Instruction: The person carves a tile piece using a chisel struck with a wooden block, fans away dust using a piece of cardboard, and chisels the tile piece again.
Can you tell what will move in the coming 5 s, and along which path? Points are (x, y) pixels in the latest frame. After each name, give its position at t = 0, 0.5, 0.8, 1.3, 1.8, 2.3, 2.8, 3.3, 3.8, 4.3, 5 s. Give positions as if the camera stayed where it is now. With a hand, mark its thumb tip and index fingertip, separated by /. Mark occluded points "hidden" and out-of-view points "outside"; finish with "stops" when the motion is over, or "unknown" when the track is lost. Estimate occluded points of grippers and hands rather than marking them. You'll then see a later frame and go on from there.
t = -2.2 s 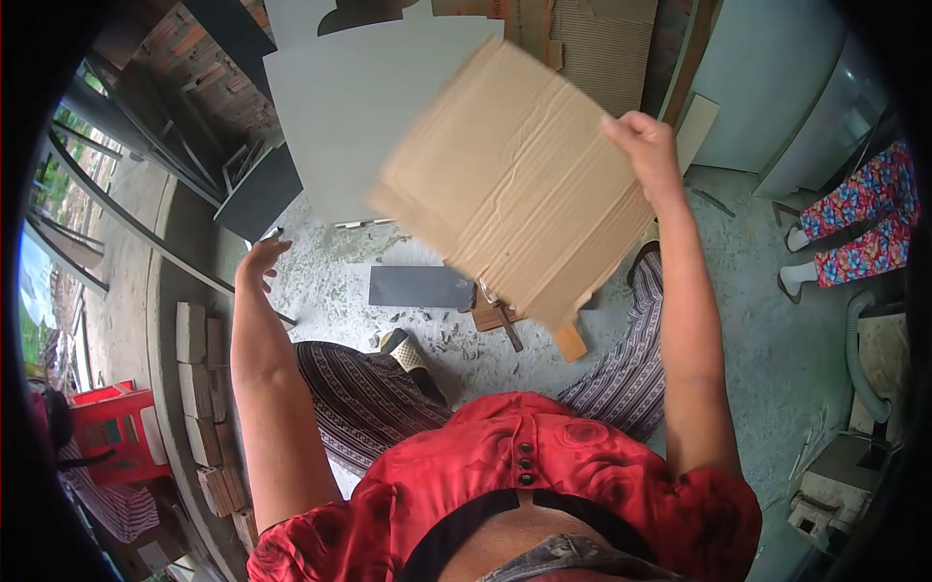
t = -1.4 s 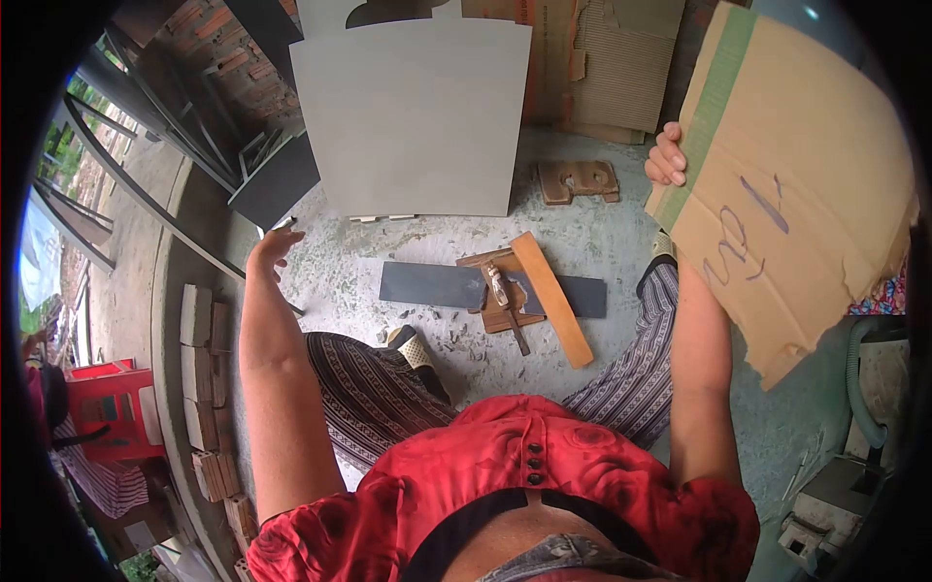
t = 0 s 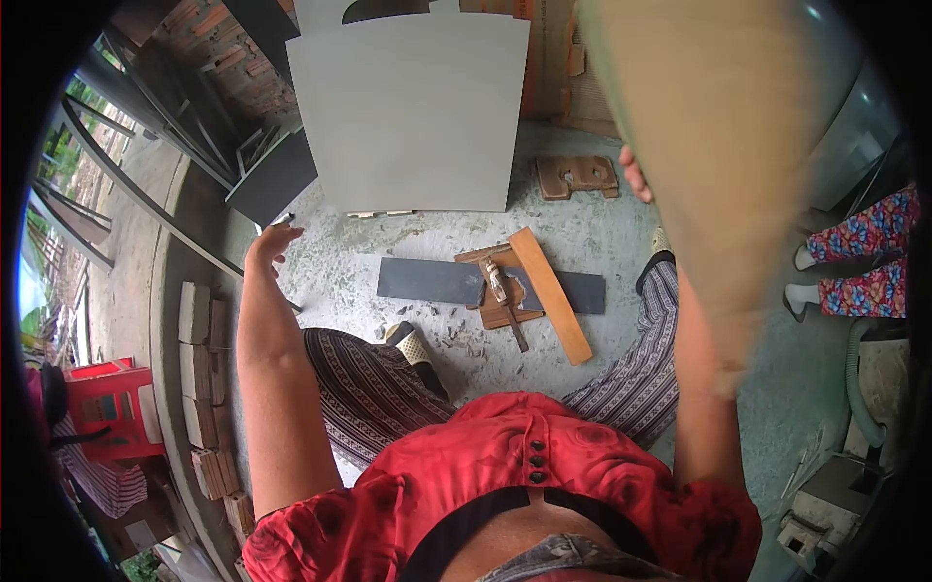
cardboard piece with green tape: (714, 160) (781, 169) (557, 188) (544, 211) (529, 226) (671, 136) (793, 201) (781, 179) (498, 214) (546, 190) (504, 182)
right hand: (652, 142)/(634, 157) (676, 137)/(644, 151) (624, 141)/(632, 157) (624, 155)/(636, 167) (625, 155)/(623, 165) (648, 155)/(630, 171) (669, 173)/(638, 173) (684, 129)/(648, 123) (614, 122)/(612, 143) (565, 126)/(584, 138) (599, 109)/(593, 117)

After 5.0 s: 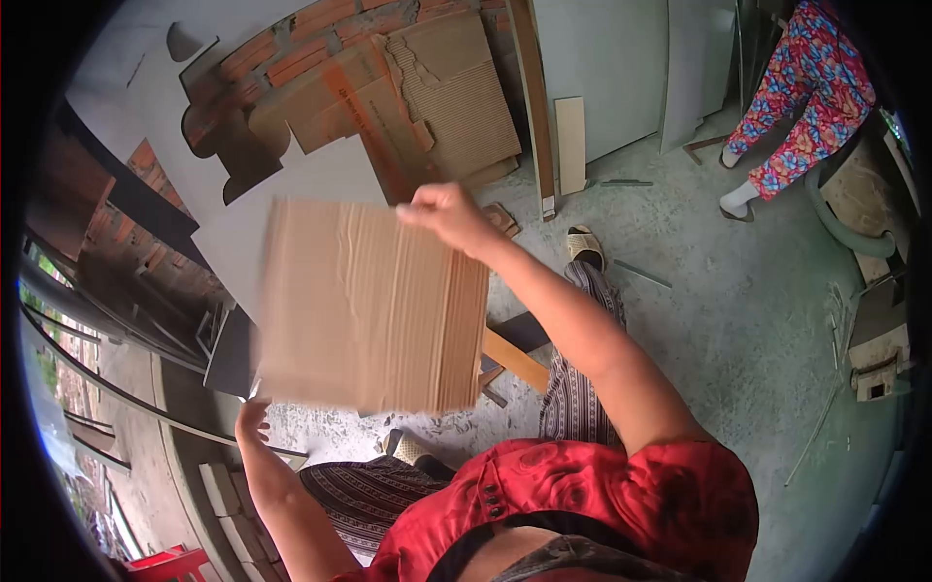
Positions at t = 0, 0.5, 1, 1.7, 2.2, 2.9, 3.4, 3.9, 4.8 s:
cardboard piece with green tape: (373, 306) (431, 301) (415, 328) (439, 326) (477, 233) (421, 320) (451, 293) (526, 179) (403, 326)
right hand: (412, 207)/(415, 213) (435, 226)/(452, 223) (437, 222)/(448, 237) (452, 229)/(472, 229) (445, 242)/(457, 254) (453, 241)/(465, 242) (452, 231)/(460, 243) (469, 231)/(464, 243) (456, 221)/(460, 233)

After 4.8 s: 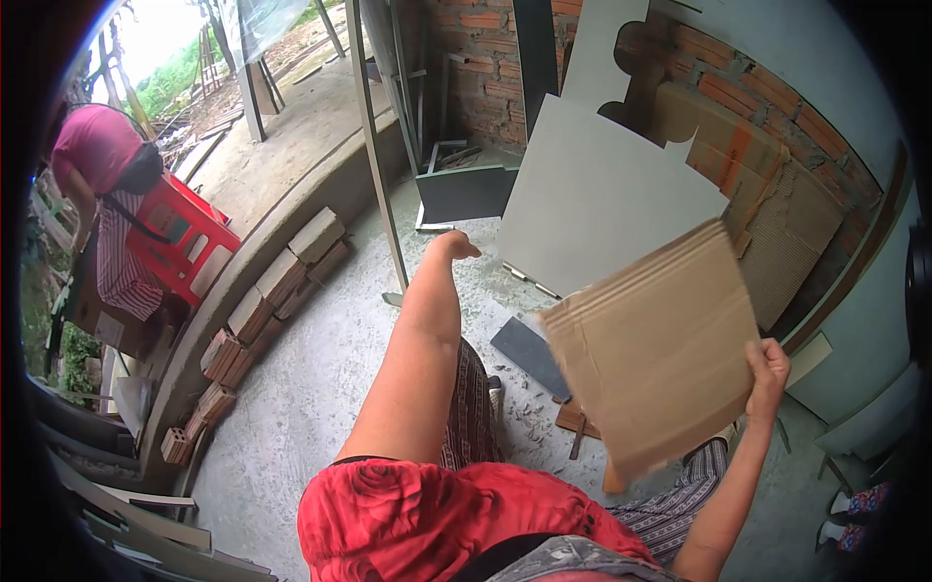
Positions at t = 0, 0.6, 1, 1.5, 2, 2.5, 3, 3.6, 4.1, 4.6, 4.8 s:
cardboard piece with green tape: (655, 349) (822, 395) (681, 353) (656, 367) (640, 390) (739, 359) (814, 362) (839, 397) (723, 425) (708, 427) (708, 427)
wood-handled chisel: (580, 431) (580, 431) (580, 431) (580, 431) (580, 431) (580, 431) (580, 431) (580, 431) (580, 431) (642, 392) (629, 376)
long wooden block: (615, 477) (615, 477) (615, 477) (615, 477) (615, 477) (615, 477) (615, 477) (615, 477) (615, 477) (646, 416) (636, 410)
left hand: (478, 257)/(464, 241) (480, 254)/(465, 249) (481, 256)/(466, 252) (483, 255)/(462, 245) (484, 255)/(466, 243) (481, 256)/(465, 238) (479, 255)/(463, 239) (478, 260)/(474, 239) (549, 353)/(554, 335) (596, 401)/(576, 400) (598, 397)/(581, 394)
right hand: (763, 343)/(753, 349) (788, 349)/(768, 354) (730, 342)/(732, 351) (730, 341)/(735, 356) (714, 344)/(715, 352) (724, 341)/(719, 352) (761, 341)/(733, 345) (809, 350)/(794, 342) (749, 449)/(747, 454) (608, 455)/(635, 445) (598, 462)/(630, 448)

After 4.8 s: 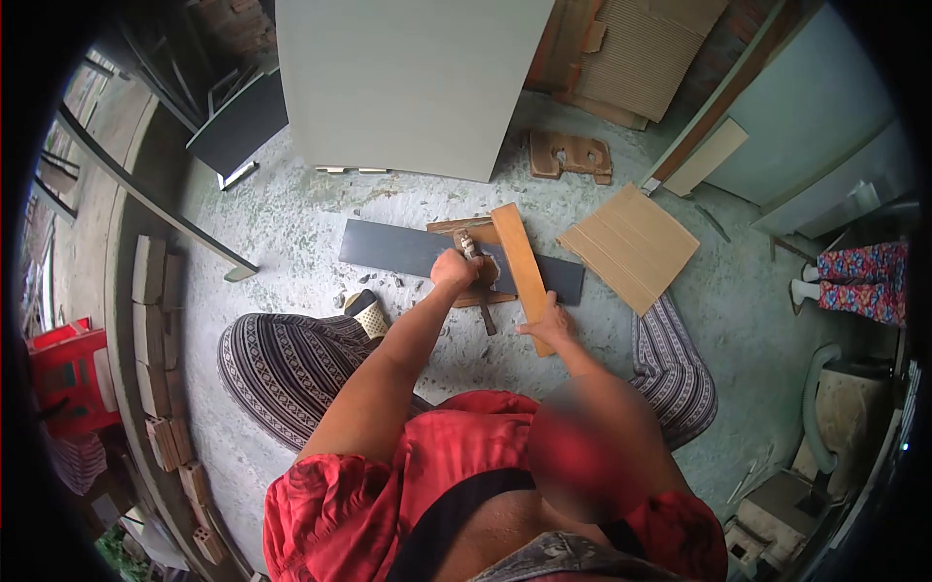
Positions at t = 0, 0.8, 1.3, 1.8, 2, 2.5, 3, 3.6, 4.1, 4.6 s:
wood-handled chisel: (473, 271) (439, 250) (444, 255) (440, 240) (440, 248) (441, 236) (452, 241) (414, 231) (450, 241) (473, 233)
long wooden block: (524, 278) (535, 275) (503, 280) (495, 272) (493, 279) (492, 266) (510, 253) (556, 265) (519, 265) (540, 281)
left hand: (482, 262)/(463, 266) (456, 229)/(439, 222) (471, 239)/(452, 228) (461, 232)/(449, 221) (463, 238)/(451, 217) (465, 236)/(459, 214) (472, 239)/(461, 220) (438, 214)/(427, 221) (471, 230)/(452, 231) (485, 232)/(480, 211)
right hand: (519, 332)/(549, 300) (523, 305)/(538, 285) (528, 350)/(553, 288) (510, 344)/(532, 291) (508, 350)/(529, 298) (513, 358)/(533, 293) (523, 357)/(560, 285) (546, 332)/(563, 288) (527, 349)/(551, 286) (533, 317)/(561, 292)

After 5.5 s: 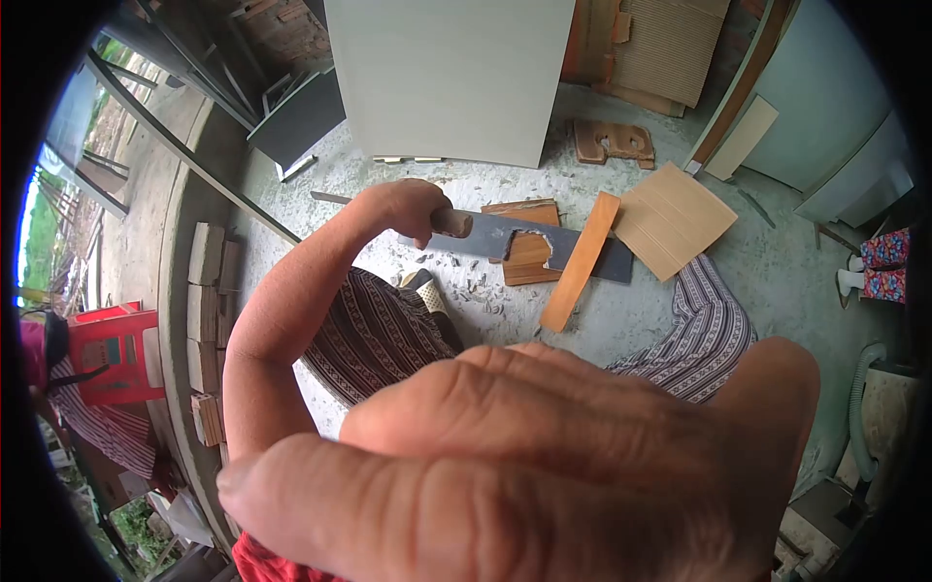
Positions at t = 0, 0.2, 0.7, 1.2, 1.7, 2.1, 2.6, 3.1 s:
wood-handled chisel: (400, 215) (403, 215) (401, 210) (400, 213) (394, 207) (390, 207) (387, 209) (410, 180)
left hand: (417, 245)/(439, 224) (412, 246)/(432, 226) (415, 242)/(434, 221) (411, 242)/(428, 223) (408, 236)/(421, 219) (407, 239)/(419, 222) (401, 241)/(415, 222) (426, 186)/(425, 176)
right hand: outside/(310, 498) outside/(351, 531) outside/(422, 547) outside/(464, 484) (533, 511)/(477, 489) (504, 581)/(450, 567) outside (591, 224)/(593, 238)

